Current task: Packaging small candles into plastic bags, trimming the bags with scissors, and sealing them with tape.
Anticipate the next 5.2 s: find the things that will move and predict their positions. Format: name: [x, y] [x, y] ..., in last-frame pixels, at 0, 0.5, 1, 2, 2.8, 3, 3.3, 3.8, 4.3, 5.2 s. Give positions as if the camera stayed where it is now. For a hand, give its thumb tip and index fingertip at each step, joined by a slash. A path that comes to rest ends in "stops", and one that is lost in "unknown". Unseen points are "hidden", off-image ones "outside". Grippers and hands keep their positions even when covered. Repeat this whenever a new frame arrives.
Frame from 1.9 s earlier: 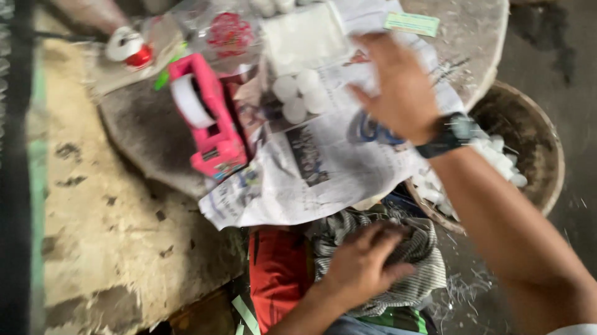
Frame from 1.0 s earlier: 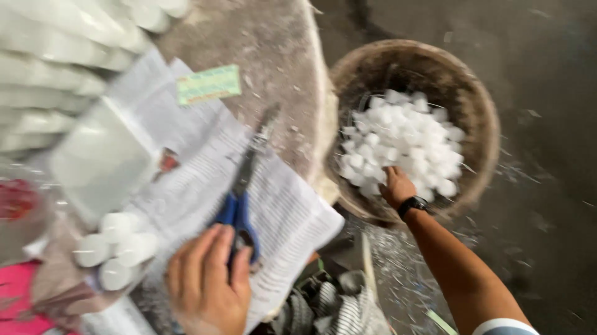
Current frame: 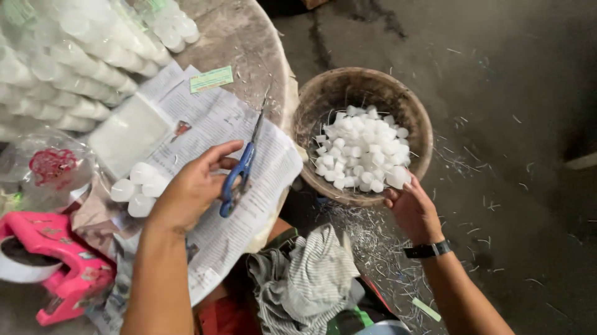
blue-handled scissors: [247, 158] [355, 240] [375, 247] [383, 243] [383, 250] [384, 250] [382, 244] [378, 251] [384, 245] [347, 229]
small white candle: [398, 177] [451, 216] [432, 224] [420, 228] [437, 216] [429, 220] [424, 219] [435, 217] [429, 220] [438, 219]
left hand: [235, 182]/[239, 149] [373, 292]/[369, 264] [389, 308]/[371, 258] [376, 295]/[358, 244] [381, 302]/[364, 256] [379, 300]/[360, 251] [374, 293]/[357, 248] [368, 292]/[358, 257] [377, 293]/[362, 251] [352, 276]/[338, 238]
right hand: [404, 185]/[399, 168] [468, 227]/[443, 205] [454, 235]/[426, 210] [440, 236]/[413, 222] [437, 234]/[442, 203] [430, 237]/[423, 206] [437, 231]/[424, 204] [434, 236]/[444, 205] [429, 235]/[434, 207] [430, 226]/[455, 218]

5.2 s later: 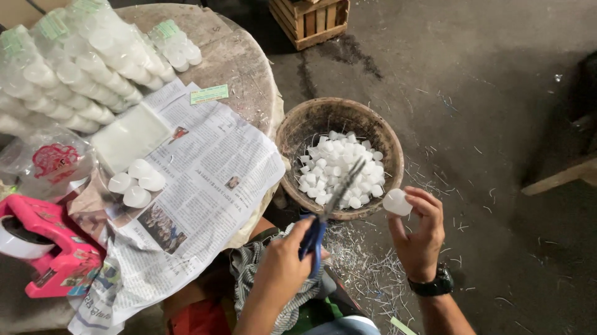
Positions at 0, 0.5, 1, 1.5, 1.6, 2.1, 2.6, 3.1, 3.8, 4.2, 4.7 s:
blue-handled scissors: [325, 216] [360, 237] [298, 192] [230, 132] [232, 137] [224, 144] stops
grey striped cloth: [266, 274] [266, 274] [266, 274] [266, 274] [266, 274] [280, 256] [275, 271] [262, 281] [255, 273] stops
small white candle: [397, 202] [395, 206] [396, 201] [362, 214] [362, 221] [340, 233] [346, 237] [353, 241] hidden hidden hidden
left hand: [327, 253]/[316, 222] [360, 273]/[346, 233] [292, 219]/[288, 185] [225, 150]/[228, 148] [243, 156]/[239, 150] [290, 226]/[280, 222] [308, 252]/[305, 242] [302, 241]/[304, 228] [322, 261]/[312, 238] [304, 245]/[294, 218] [306, 237]/[287, 213]
right hand: [392, 210]/[409, 199] [392, 215]/[404, 209] [389, 209]/[409, 201] [368, 226]/[372, 205] [366, 230]/[371, 208] [344, 245]/[347, 222] [349, 250]/[338, 235] [370, 237]/[350, 235] [343, 237]/[329, 225] [336, 236]/[327, 223] [315, 255]/[312, 241]

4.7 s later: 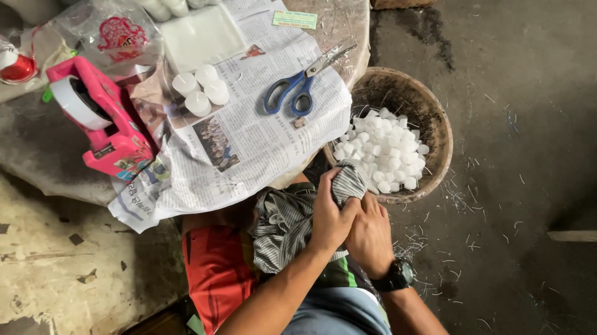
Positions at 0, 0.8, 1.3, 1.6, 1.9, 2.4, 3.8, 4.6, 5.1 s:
blue-handled scissors: [304, 77] [304, 77] [304, 77] [304, 77] [304, 77] [304, 77] [304, 77] [320, 59] [306, 76]
grey striped cloth: [300, 220] [296, 221] [311, 222] [304, 219] [315, 211] [300, 224] [313, 227] stops
small white candle: hidden [350, 213] hidden hidden hidden [352, 199] [207, 118] stops
left hand: [355, 199]/[343, 169] [353, 199]/[344, 197] [376, 223]/[379, 200] [345, 185]/[353, 183] [357, 220]/[367, 216] [341, 189]/[347, 178] [297, 118]/[286, 94] [307, 76]/[301, 61] [299, 100]/[301, 75]
right hand: [350, 220]/[349, 205] [347, 224]/[358, 206] [364, 217]/[369, 194] [352, 227]/[353, 206] [406, 189]/[380, 181] [349, 212]/[354, 186] [431, 94]/[428, 99] [350, 148]/[345, 137] [370, 141]/[373, 141]

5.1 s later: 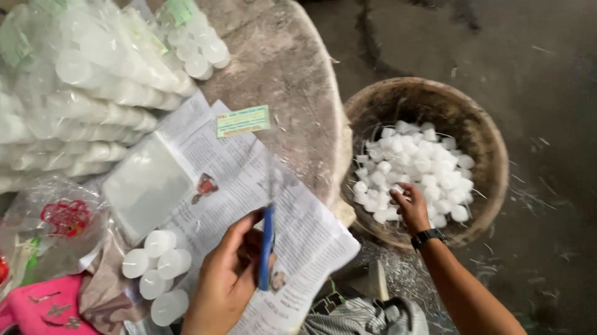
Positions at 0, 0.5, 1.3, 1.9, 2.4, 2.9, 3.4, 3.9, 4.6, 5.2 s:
blue-handled scissors: [269, 219] [410, 320] outside outside outside outside outside [253, 195] stops
grey striped cloth: [364, 318] [364, 318] [364, 318] [364, 318] [364, 318] [364, 318] [364, 318] [364, 318] [364, 332] outside
small white candle: [397, 191] [496, 281] outside outside outside outside outside outside outside outside
left hand: [268, 259]/[263, 214] outside/[399, 317] outside outside outside outside outside [241, 222]/[247, 215] outside/[372, 334] outside
right hand: [392, 190]/[396, 184] [513, 298]/[497, 263] outside outside outside outside outside outside outside outside

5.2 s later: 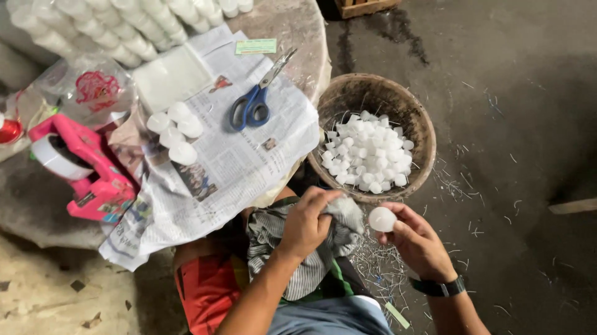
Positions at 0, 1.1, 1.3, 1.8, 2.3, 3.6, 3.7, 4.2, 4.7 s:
grey striped cloth: [303, 242] [302, 236] [305, 238] [293, 240] [280, 255] [284, 254] [287, 248] [285, 248] [278, 255]
small white candle: [382, 219] hidden hidden [374, 221] [344, 217] hidden hidden [351, 205] [329, 209]
left hand: [327, 211]/[340, 192] [348, 213]/[353, 196] [360, 225]/[370, 208] [361, 224]/[361, 193] [340, 199]/[341, 192] [348, 222]/[348, 205] [340, 215]/[340, 200] [330, 207]/[338, 191] [316, 204]/[329, 209]
right hand: [395, 224]/[380, 211] [383, 215]/[378, 202] [377, 207]/[361, 194] [364, 219]/[364, 203] [349, 229]/[350, 207] [372, 212]/[345, 194] [373, 209]/[340, 195] [357, 216]/[352, 198] [317, 218]/[317, 192]

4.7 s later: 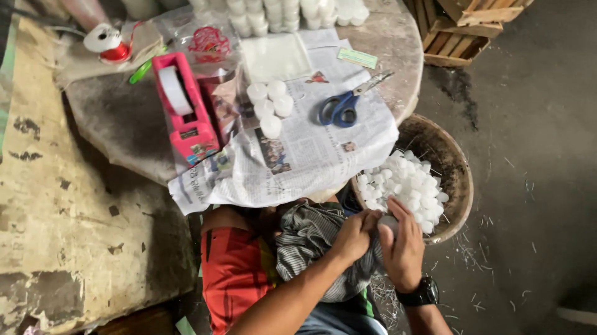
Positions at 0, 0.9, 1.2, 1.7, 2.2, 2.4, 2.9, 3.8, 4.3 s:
blue-handled scissors: [352, 98] [352, 98] [352, 98] [352, 98] [357, 99] [358, 97] [337, 126] [435, 245] [448, 259]
grey striped cloth: [322, 249] [327, 251] [333, 252] [384, 219] [402, 189] stops
small white candle: [388, 224] [288, 122] stops
small white candle: hidden hidden hidden hidden hidden hidden [383, 194] [482, 246] [494, 261]
left hand: [374, 215]/[383, 225] [356, 221]/[354, 233] [350, 214]/[355, 218] [396, 217]/[399, 195] [363, 107]/[358, 92] [361, 104]/[360, 90] [340, 130]/[341, 124] [439, 275]/[429, 236] [453, 293]/[446, 253]
right hand: [381, 228]/[387, 204] [285, 130]/[291, 109] [351, 150]/[361, 124] [435, 244]/[431, 239] [388, 196]/[392, 193] [375, 198]/[382, 191] [378, 196]/[387, 194] [494, 250]/[478, 232] [510, 264]/[483, 251]

